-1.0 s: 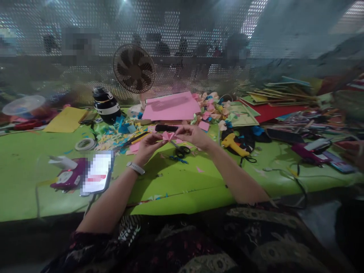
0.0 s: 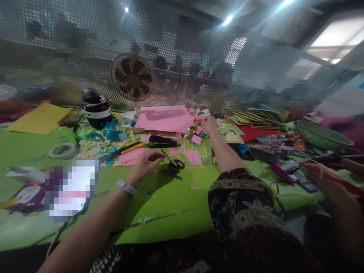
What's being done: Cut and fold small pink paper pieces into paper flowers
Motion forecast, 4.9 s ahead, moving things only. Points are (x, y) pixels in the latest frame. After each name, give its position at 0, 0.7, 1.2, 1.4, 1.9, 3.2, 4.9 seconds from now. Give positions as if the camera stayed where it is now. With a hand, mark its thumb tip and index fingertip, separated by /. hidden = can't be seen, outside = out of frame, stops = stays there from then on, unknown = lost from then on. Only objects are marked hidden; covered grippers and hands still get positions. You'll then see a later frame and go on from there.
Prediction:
small pink paper piece: hidden hidden hidden hidden (131, 157) (160, 151) hidden
left hand: (163, 159)/(165, 158) (179, 188)/(173, 187) (178, 186)/(174, 185) (178, 187)/(175, 185) (177, 186)/(173, 185) (164, 152)/(167, 154) unknown
right hand: (203, 121)/(201, 121) (138, 157)/(132, 154) (134, 155)/(130, 157) (133, 153)/(131, 156) (132, 152)/(132, 154) (164, 162)/(161, 162) (82, 190)/(82, 173)

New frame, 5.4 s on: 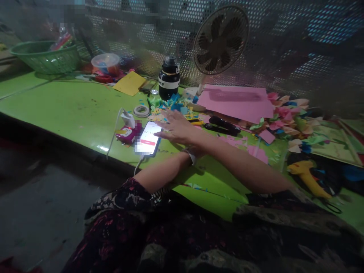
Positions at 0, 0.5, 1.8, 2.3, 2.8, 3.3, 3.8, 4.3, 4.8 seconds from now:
right hand: (156, 137)/(155, 126) (225, 150)/(235, 164) (238, 142)/(240, 145) (236, 143)/(237, 148) (235, 144)/(236, 146) (236, 144)/(237, 143) (239, 142)/(237, 147) (237, 143)/(236, 145) (240, 142)/(239, 147)

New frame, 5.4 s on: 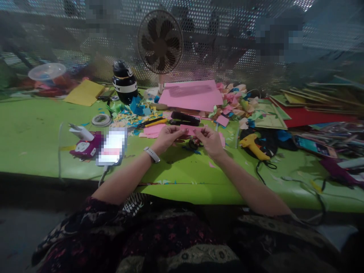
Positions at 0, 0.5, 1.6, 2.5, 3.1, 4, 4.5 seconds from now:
left hand: (188, 129)/(185, 135) (191, 137)/(189, 137) (188, 135)/(185, 137) (186, 122)/(183, 127) (187, 132)/(180, 135) (193, 139)/(194, 138) (196, 139)/(195, 139)
right hand: (193, 130)/(197, 135) (191, 132)/(195, 137) (192, 133)/(199, 138) (190, 135)/(191, 142) (194, 139)/(188, 135) (193, 133)/(195, 136) (194, 133)/(197, 137)

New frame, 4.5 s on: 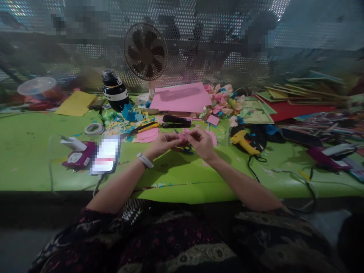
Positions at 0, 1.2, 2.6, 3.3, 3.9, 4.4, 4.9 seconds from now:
small pink paper piece: (184, 136) (182, 138) (171, 128) (170, 124) stops
black-handled scissors: (185, 146) (185, 146) (186, 142) (187, 133) (185, 136) stops
left hand: (186, 141)/(187, 141) (186, 143)/(184, 144) (176, 128)/(168, 130) (173, 125)/(168, 126) stops
right hand: (184, 135)/(188, 138) (185, 134)/(188, 141) (190, 148)/(193, 145) (185, 140)/(191, 137) (179, 144)/(186, 143) (179, 143)/(189, 141) (179, 143)/(190, 143)

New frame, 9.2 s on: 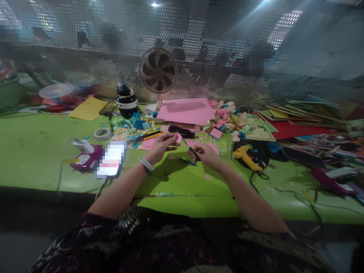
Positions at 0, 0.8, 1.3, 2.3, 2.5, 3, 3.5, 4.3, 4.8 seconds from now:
left hand: (180, 137)/(176, 138) (177, 135)/(173, 139) (179, 137)/(174, 141) (179, 137)/(174, 141) (178, 137)/(174, 141) (178, 137)/(174, 141) (178, 137)/(174, 138) (180, 142)/(177, 133) (182, 142)/(177, 128)
right hand: (185, 154)/(194, 155) (185, 156)/(194, 156) (185, 154)/(194, 157) (185, 154)/(193, 157) (184, 154)/(193, 157) (184, 154)/(193, 157) (185, 152)/(193, 154) (188, 153)/(190, 151) (187, 145)/(184, 147)

